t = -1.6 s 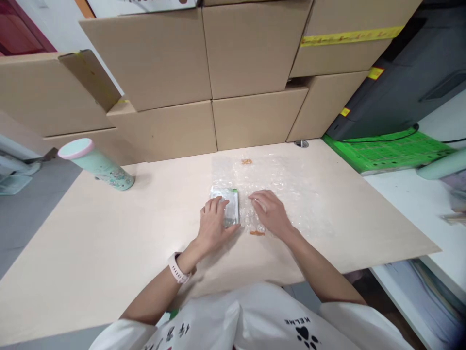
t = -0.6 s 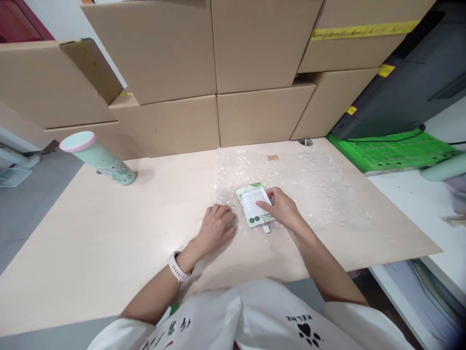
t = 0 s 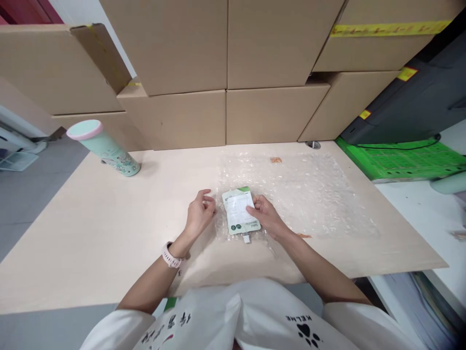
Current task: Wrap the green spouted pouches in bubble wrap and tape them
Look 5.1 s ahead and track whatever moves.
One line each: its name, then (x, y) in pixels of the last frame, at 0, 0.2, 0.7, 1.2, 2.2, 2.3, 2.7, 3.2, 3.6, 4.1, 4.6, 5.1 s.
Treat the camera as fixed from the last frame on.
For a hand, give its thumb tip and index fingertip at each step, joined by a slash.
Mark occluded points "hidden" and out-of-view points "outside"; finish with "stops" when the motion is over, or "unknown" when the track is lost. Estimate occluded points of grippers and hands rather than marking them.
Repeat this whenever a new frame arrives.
green and white spouted pouch: (240, 211) (240, 212) (241, 213) (241, 213) (246, 215) (250, 215) (247, 215) (243, 214) (253, 210) (259, 211) stops
clear bubble wrap sheet: (293, 194) (292, 195) (293, 196) (292, 195) (290, 201) (290, 201) (290, 201) (289, 202) (282, 197) (279, 198) (279, 198) (263, 193)
left hand: (214, 202)/(212, 192) (219, 206)/(213, 194) (220, 209)/(215, 196) (220, 209)/(216, 197) (249, 237)/(257, 213) (252, 241)/(260, 219) (254, 241)/(261, 225) (233, 207)/(228, 196) (250, 232)/(258, 212) (260, 241)/(268, 221) (253, 226)/(249, 204) (261, 239)/(264, 217)
right hand: (246, 206)/(253, 205) (246, 206)/(254, 206) (253, 207)/(260, 216) (251, 208)/(260, 217) (247, 218)/(241, 217) (250, 221)/(247, 222) (270, 203)/(265, 205) (254, 214)/(251, 209) (255, 210)/(250, 209) (277, 203)/(277, 211) (271, 209)/(271, 211) (261, 211)/(256, 213)

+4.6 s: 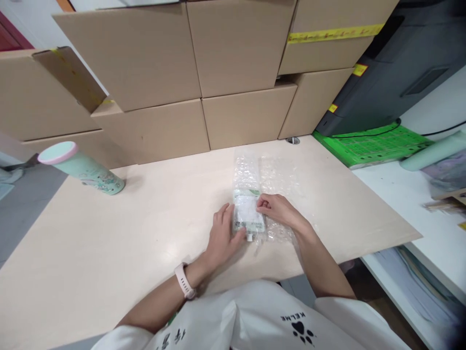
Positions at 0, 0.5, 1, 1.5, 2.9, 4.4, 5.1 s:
green and white spouted pouch: (249, 211) (248, 210) (254, 214) (256, 214) (235, 229) (240, 201) (240, 202)
clear bubble wrap sheet: (267, 196) (250, 193) (245, 197) (246, 196) (222, 206) (241, 202) (241, 203)
left hand: (243, 227)/(237, 206) (250, 239)/(250, 217) (258, 234)/(265, 219) (259, 233)/(263, 212) (231, 197)/(232, 180) (248, 213)/(240, 189) (225, 199)/(222, 189)
right hand: (259, 208)/(259, 210) (249, 212)/(245, 214) (267, 200)/(263, 200) (263, 202)/(273, 209) (246, 225)/(244, 213) (242, 206)/(239, 185) (255, 191)/(257, 184)

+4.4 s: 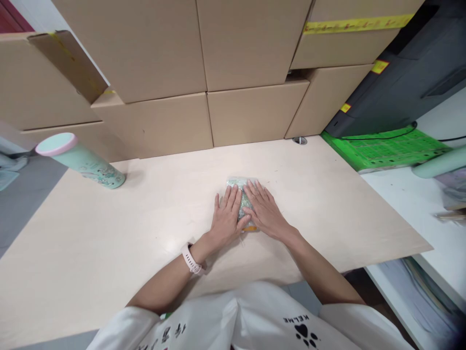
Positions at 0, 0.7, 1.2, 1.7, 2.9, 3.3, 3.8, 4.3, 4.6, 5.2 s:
green and white spouted pouch: (244, 205) (244, 207) (247, 203) (240, 214) (220, 204) (225, 209) (225, 209) (206, 217) (191, 217) (187, 218)
clear bubble wrap sheet: (244, 203) (243, 204) (241, 182) (253, 190) (260, 185) (261, 185) (262, 188) (252, 193) (251, 190) (253, 189)
left hand: (250, 215)/(243, 190) (227, 199)/(224, 188) (236, 204)/(225, 184) (242, 206)/(232, 185) (243, 217)/(243, 209) (209, 200)/(205, 204) (194, 216)/(194, 211) (185, 217)/(192, 214) (175, 214)/(182, 203) (183, 212)/(180, 202)
right hand: (245, 207)/(242, 185) (259, 192)/(261, 185) (257, 195)/(266, 175) (267, 196)/(263, 187) (259, 202)/(250, 203) (255, 206)/(261, 217) (254, 196)/(257, 200) (222, 201)/(233, 196) (206, 204)/(217, 198) (205, 215)/(202, 214)

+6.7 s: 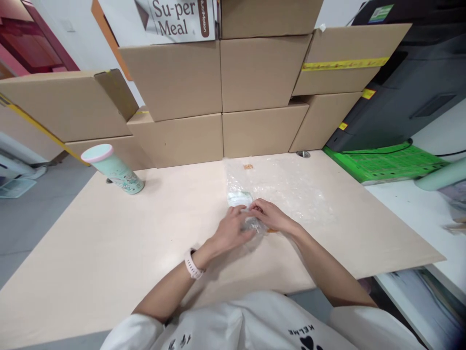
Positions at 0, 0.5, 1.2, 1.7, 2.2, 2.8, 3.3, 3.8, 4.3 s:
green and white spouted pouch: (242, 208) (257, 205) (258, 204) (260, 208) (274, 200) (286, 192) (285, 189) (283, 194) (276, 206)
clear bubble wrap sheet: (275, 193) (276, 194) (276, 195) (274, 194) (273, 192) (278, 183) (276, 182) (275, 184) (270, 192)
left hand: (249, 226)/(250, 213) (255, 222)/(252, 205) (262, 240)/(267, 218) (252, 230)/(248, 203) (272, 230)/(266, 199) (280, 221)/(298, 208) (286, 216)/(297, 211) (285, 220)/(295, 216) (276, 230)/(283, 229)
right hand: (254, 211)/(250, 212) (251, 218)/(246, 211) (264, 216)/(257, 209) (264, 219)/(257, 206) (268, 214)/(263, 206) (290, 214)/(285, 215) (305, 205)/(299, 205) (301, 202)/(304, 203) (290, 218)/(286, 212)

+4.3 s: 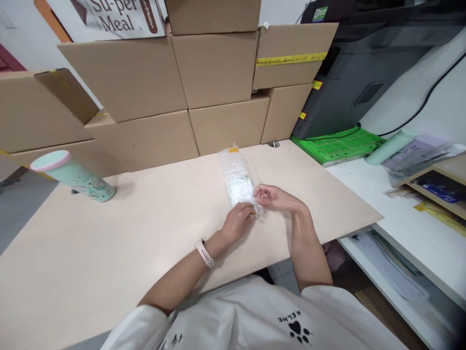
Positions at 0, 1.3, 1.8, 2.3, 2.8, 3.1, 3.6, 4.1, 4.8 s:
green and white spouted pouch: (241, 193) (234, 205) (241, 194) (237, 200) (236, 198) (239, 198) (242, 194) (233, 208) (210, 216)
clear bubble wrap sheet: (240, 182) (225, 191) (241, 194) (237, 201) (236, 199) (239, 198) (244, 197) (252, 170) (246, 195)
left hand: (250, 216)/(256, 214) (217, 183)/(226, 175) (240, 192)/(235, 182) (236, 199)/(234, 180) (227, 196)/(225, 183) (221, 195)/(220, 187) (218, 186)/(222, 188) (207, 184)/(206, 178) (194, 192)/(206, 195)
right hand: (258, 203)/(256, 198) (245, 220)/(239, 201) (248, 198)/(250, 190) (239, 202)/(235, 186) (243, 196)/(245, 181) (253, 189)/(258, 182) (258, 181)/(258, 170) (292, 159)/(290, 150) (207, 215)/(202, 209)

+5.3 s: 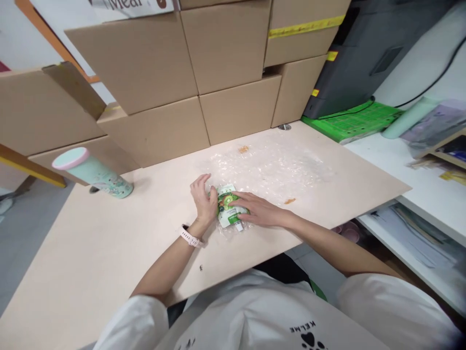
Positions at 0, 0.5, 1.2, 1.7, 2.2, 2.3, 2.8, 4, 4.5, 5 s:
green and white spouted pouch: (229, 206) (230, 207) (229, 206) (231, 211) (228, 203) (233, 202) (237, 201) (238, 201) (243, 194) (242, 193)
clear bubble wrap sheet: (266, 178) (267, 173) (266, 170) (266, 170) (269, 170) (267, 173) (267, 175) (266, 175) (253, 178) (252, 178)
left hand: (212, 187)/(210, 176) (220, 192)/(219, 191) (214, 196)/(206, 194) (218, 211)/(214, 209) (229, 213)/(219, 196) (248, 221)/(242, 196) (254, 217)/(262, 202) (235, 211)/(224, 194) (257, 210)/(263, 195) (254, 210)/(264, 197)
right hand: (237, 217)/(226, 206) (245, 212)/(234, 194) (238, 199)/(230, 190) (241, 203)/(234, 203) (239, 211)/(229, 207) (242, 211)/(236, 215) (256, 193)/(260, 200) (251, 201)/(250, 205) (253, 210)/(250, 209) (260, 202)/(261, 205)

